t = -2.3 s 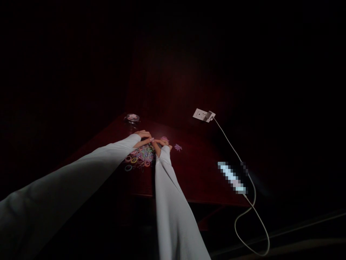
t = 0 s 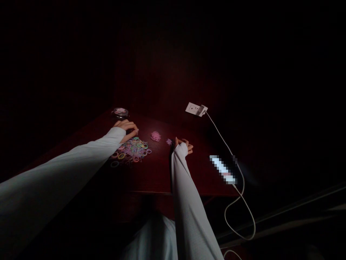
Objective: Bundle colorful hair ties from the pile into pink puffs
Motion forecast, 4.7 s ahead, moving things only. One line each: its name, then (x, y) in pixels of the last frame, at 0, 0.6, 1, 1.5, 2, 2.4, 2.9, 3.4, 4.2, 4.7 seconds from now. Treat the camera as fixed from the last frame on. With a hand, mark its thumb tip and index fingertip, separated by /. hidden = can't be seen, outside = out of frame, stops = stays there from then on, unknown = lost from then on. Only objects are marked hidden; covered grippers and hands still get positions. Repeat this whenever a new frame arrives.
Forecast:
left hand: (137, 130)/(136, 134) (136, 129)/(134, 132) (135, 128)/(134, 131) (135, 131)/(135, 133) (142, 134)/(140, 138) (142, 137)/(137, 140) (142, 142)/(137, 141) (145, 143)/(141, 142) (140, 140)/(137, 139) (144, 141)/(140, 142)
right hand: (177, 137)/(174, 141) (147, 141)/(146, 142) (146, 143)/(147, 141) (141, 143)/(142, 143) unknown

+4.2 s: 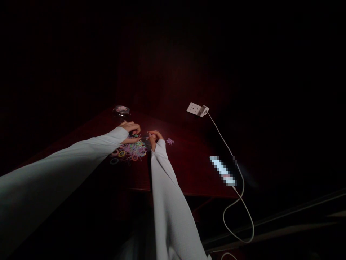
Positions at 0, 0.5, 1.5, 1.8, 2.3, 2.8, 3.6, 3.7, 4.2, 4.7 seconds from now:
small purple hair tie: (146, 138) (146, 139) (144, 135) (143, 136) (143, 136) (143, 137) (145, 136) (145, 136) (144, 136) (178, 138)
left hand: (140, 138)/(137, 136) (144, 139)/(140, 140) (142, 135)/(141, 137) (142, 135)/(141, 137) (140, 136)/(141, 136) (140, 136)/(139, 137) (135, 129)/(131, 130) (134, 129)/(130, 130) (142, 136)/(141, 136) (138, 133)/(138, 134)
right hand: (147, 132)/(147, 133) (146, 132)/(145, 132) (145, 134)/(144, 137) (143, 136)/(144, 138) stops

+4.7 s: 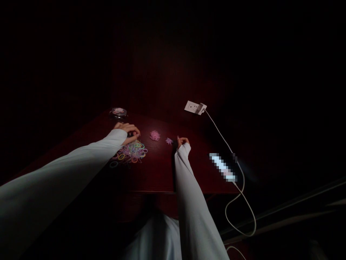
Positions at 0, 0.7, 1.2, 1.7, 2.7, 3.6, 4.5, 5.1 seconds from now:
small purple hair tie: (178, 137) (170, 140) (171, 142) hidden hidden hidden hidden hidden
left hand: (137, 135)/(137, 136) (132, 132)/(132, 133) (132, 132)/(132, 133) (132, 132)/(131, 134) (131, 126)/(130, 131) (136, 127)/(134, 133) (137, 130)/(135, 135) (138, 132)/(134, 136)
right hand: (177, 134)/(179, 140) (171, 139)/(170, 142) (172, 141)/(174, 139) (165, 141)/(172, 135) (130, 156)/(130, 139) unknown

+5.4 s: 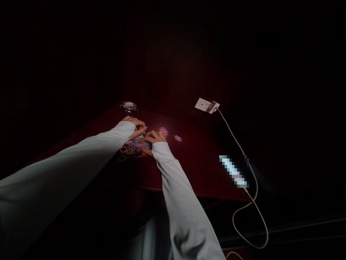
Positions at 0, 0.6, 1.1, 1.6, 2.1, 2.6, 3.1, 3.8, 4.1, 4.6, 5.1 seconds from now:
right hand: (139, 148)/(138, 143) (146, 133)/(147, 135) (150, 130)/(149, 134) (149, 132)/(147, 134) (153, 127)/(148, 133) (153, 129)/(152, 137) (148, 136)/(148, 138) (152, 131)/(151, 134) (150, 130)/(149, 137) (150, 132)/(150, 136) (152, 131)/(152, 135)

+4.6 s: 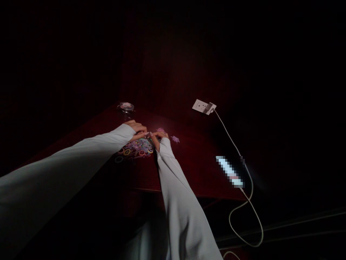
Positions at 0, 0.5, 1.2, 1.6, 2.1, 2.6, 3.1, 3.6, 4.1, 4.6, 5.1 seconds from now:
small purple hair tie: (149, 134) (150, 133) (154, 134) (165, 133) (167, 133) (176, 138) hidden hidden hidden hidden hidden
right hand: (148, 132)/(148, 137) (150, 132)/(149, 136) (155, 133)/(155, 136) (166, 133)/(164, 135) (169, 131)/(167, 134) (179, 136)/(179, 140) (147, 136)/(147, 136) (144, 139)/(146, 139) (146, 136)/(146, 137) (150, 132)/(149, 135) (151, 132)/(150, 135)

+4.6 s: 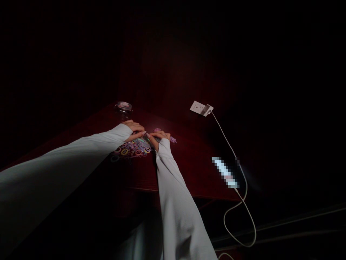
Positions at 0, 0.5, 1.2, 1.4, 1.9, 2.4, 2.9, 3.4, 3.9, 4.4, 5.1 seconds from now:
right hand: (148, 132)/(147, 135) (148, 132)/(147, 135) (148, 133)/(147, 136) (148, 132)/(147, 137) (152, 135)/(151, 137) (160, 134)/(159, 135) (161, 134)/(160, 135) (149, 136)/(148, 137) (153, 133)/(150, 136) (148, 138)/(147, 139) (151, 136)/(149, 139)

